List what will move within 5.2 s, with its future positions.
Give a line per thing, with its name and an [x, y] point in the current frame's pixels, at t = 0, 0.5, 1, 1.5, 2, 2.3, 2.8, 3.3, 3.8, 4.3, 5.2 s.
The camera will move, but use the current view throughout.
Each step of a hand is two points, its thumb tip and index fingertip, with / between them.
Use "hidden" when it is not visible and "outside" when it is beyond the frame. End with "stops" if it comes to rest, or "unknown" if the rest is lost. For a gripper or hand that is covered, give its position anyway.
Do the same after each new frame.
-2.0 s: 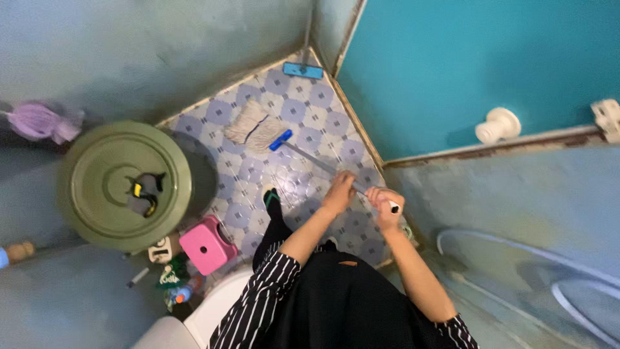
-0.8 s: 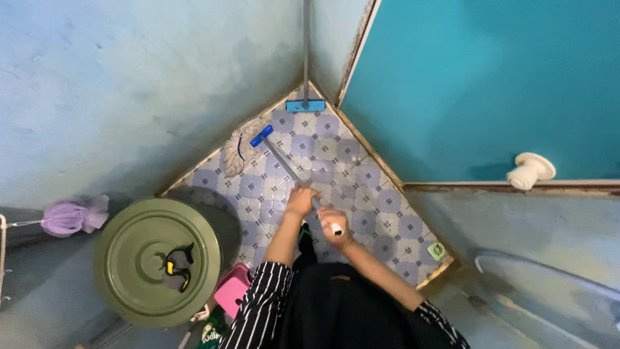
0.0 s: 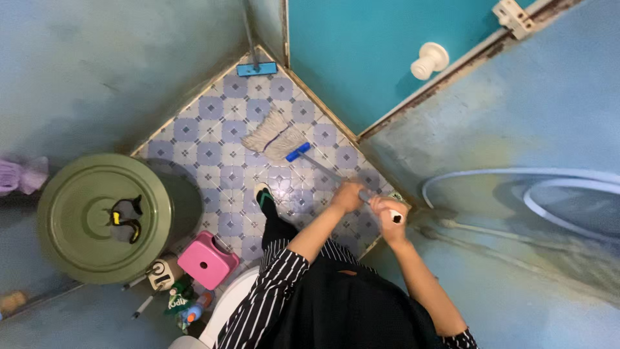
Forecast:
string mop with blue clamp and grey handle: [298, 152] [300, 151] [180, 111] [244, 108] [294, 145] [292, 137] [286, 66] [278, 97] [268, 167] [255, 134] [342, 205]
left hand: [364, 199]/[368, 191] [371, 209]/[370, 208] [254, 150]/[252, 153] [300, 183]/[308, 176] [334, 239]/[332, 239] [324, 227]/[320, 226] [285, 159]/[284, 160] [252, 190]/[253, 189] [189, 209]/[194, 211] [175, 131]/[206, 139] [237, 197]/[243, 180]
right hand: [379, 209]/[380, 215] [395, 222]/[397, 228] [255, 154]/[254, 160] [301, 183]/[304, 193] [344, 255]/[343, 265] [324, 232]/[323, 244] [273, 149]/[271, 157] [228, 188]/[222, 196] [142, 197]/[135, 203] [238, 155]/[242, 160] [287, 184]/[281, 189]

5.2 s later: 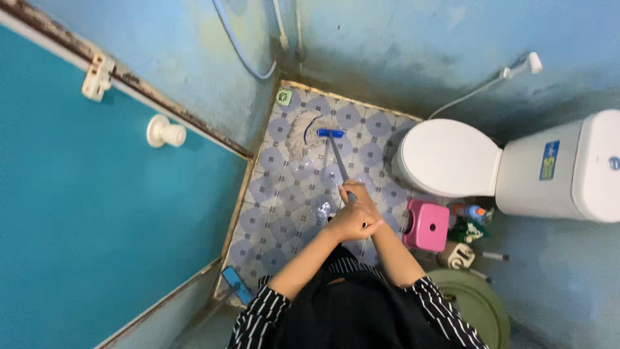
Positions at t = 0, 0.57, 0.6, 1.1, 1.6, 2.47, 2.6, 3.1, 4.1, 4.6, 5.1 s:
string mop with blue clamp and grey handle: [330, 134] [311, 129] [306, 137] [234, 257] [224, 266] [258, 158] [244, 184] [217, 332] [272, 151] [264, 154] [242, 306]
left hand: [379, 225]/[361, 230] [322, 221]/[310, 234] [319, 227]/[306, 240] outside [232, 345]/outside [270, 228]/[275, 233] [269, 264]/[278, 274] outside [273, 229]/[282, 229] [277, 218]/[284, 230] outside
right hand: [337, 192]/[344, 195] [302, 209]/[306, 206] [299, 214]/[302, 211] [246, 325]/[238, 317] [246, 324]/[241, 316] [279, 217]/[280, 214] [276, 248]/[276, 243] outside [283, 216]/[279, 209] [288, 203]/[283, 200] [276, 332]/[267, 326]

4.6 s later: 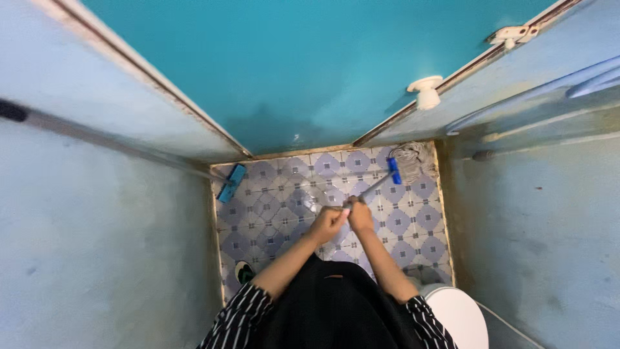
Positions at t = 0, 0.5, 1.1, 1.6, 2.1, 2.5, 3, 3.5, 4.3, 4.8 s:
string mop with blue clamp and grey handle: [394, 172] [261, 219] [253, 250] [398, 208] [422, 200] [342, 227] [300, 255] [377, 234] [406, 229] [332, 264]
left hand: [348, 212]/[337, 222] [239, 271]/[229, 289] [203, 304]/[190, 315] [340, 249]/[327, 258] [380, 249]/[367, 254] [271, 262]/[255, 272] [229, 285]/[225, 295] [309, 263]/[302, 271] [338, 268]/[324, 275] [252, 276]/[240, 288]
right hand: [348, 208]/[347, 201] [241, 259]/[241, 246] [216, 273]/[220, 265] [339, 242]/[342, 230] [373, 239]/[372, 229] [273, 259]/[278, 254] [230, 269]/[235, 266] [299, 260]/[302, 252] [330, 262]/[332, 256] [249, 273]/[254, 266]

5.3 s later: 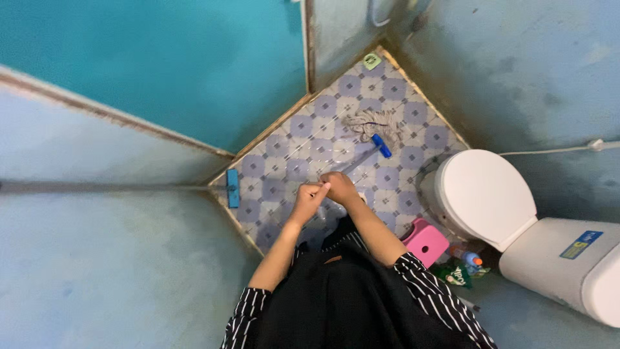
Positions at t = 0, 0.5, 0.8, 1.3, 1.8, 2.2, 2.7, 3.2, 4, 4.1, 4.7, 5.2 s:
string mop with blue clamp and grey handle: [381, 146] [437, 103] [429, 105] [348, 132] [379, 132] [454, 122] [465, 122] [380, 123] [421, 153] [427, 151] [409, 160] [341, 159]
left hand: [327, 186]/[316, 198] [370, 142]/[361, 158] [354, 146]/[346, 163] [265, 153]/[248, 163] [277, 154]/[269, 168] [364, 137]/[350, 146] [374, 132]/[356, 138] [292, 128]/[272, 132] [335, 157]/[319, 161] [346, 156]/[330, 162] [334, 144]/[317, 152] [264, 121]/[246, 129]
right hand: [320, 186]/[325, 185] [362, 145]/[366, 147] [354, 155]/[357, 152] [268, 159]/[273, 150] [286, 166]/[290, 156] [360, 150]/[364, 144] [368, 145]/[373, 136] [290, 132]/[297, 128] [335, 163]/[339, 159] [343, 163]/[348, 158] [330, 160]/[334, 154] [266, 139]/[272, 136]

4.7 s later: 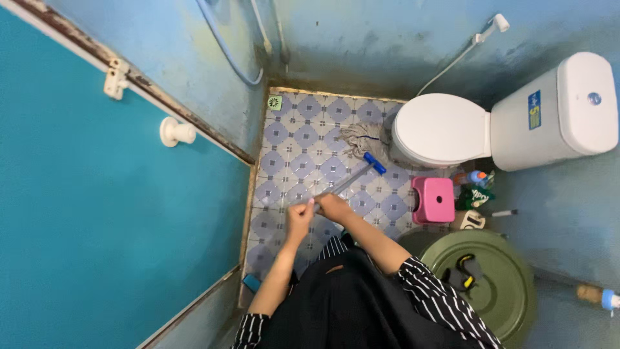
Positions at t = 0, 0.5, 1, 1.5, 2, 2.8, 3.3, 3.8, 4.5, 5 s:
string mop with blue clamp and grey handle: [374, 163] [327, 209] [391, 197] [404, 190] [322, 205] [399, 189] [360, 186] [288, 196] [359, 113] [349, 123]
left hand: [311, 202]/[304, 220] [246, 238]/[238, 256] [316, 225]/[306, 236] [335, 213]/[319, 225] [261, 235]/[243, 248] [339, 223]/[324, 231] [292, 223]/[280, 236] [208, 278]/[210, 297] [339, 181]/[330, 195] [317, 193]/[314, 206]
right hand: [318, 212]/[315, 204] [257, 243]/[260, 236] [318, 230]/[321, 222] [332, 219]/[335, 215] [260, 236]/[265, 232] [334, 221]/[336, 219] [296, 223]/[298, 219] [225, 282]/[235, 273] [336, 185]/[331, 176] [318, 199]/[315, 189]

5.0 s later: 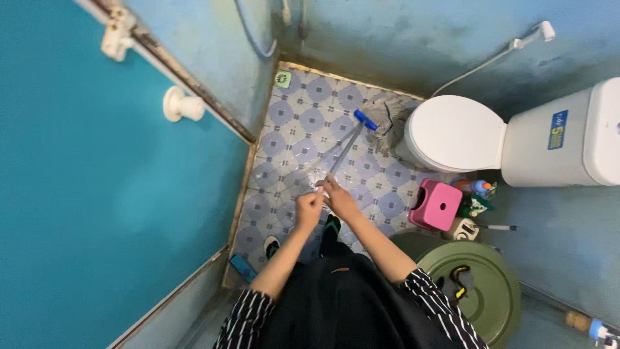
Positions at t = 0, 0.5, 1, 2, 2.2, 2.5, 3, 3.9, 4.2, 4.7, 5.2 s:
string mop with blue clamp and grey handle: [365, 120] [306, 181] [348, 141] [413, 75] [395, 65] [402, 54] [430, 57] [421, 54] [431, 59] [428, 59] [405, 35]
left hand: [322, 191]/[316, 204] [273, 252]/[265, 256] [308, 214]/[301, 222] [385, 97]/[370, 105] [367, 62]/[350, 71] [321, 33]/[313, 50] [359, 52]/[359, 59] [336, 10]/[322, 29] [375, 36]/[361, 51] [335, 41]/[332, 54] [346, 26]/[332, 43]
right hand: [321, 195]/[318, 185] [265, 236]/[269, 230] [294, 209]/[302, 206] [361, 110]/[365, 109] [340, 93]/[344, 91] [315, 82]/[318, 82] [349, 79]/[352, 76] [327, 70]/[330, 71] [362, 77]/[366, 79] [336, 78]/[338, 75] [329, 71]/[333, 71]

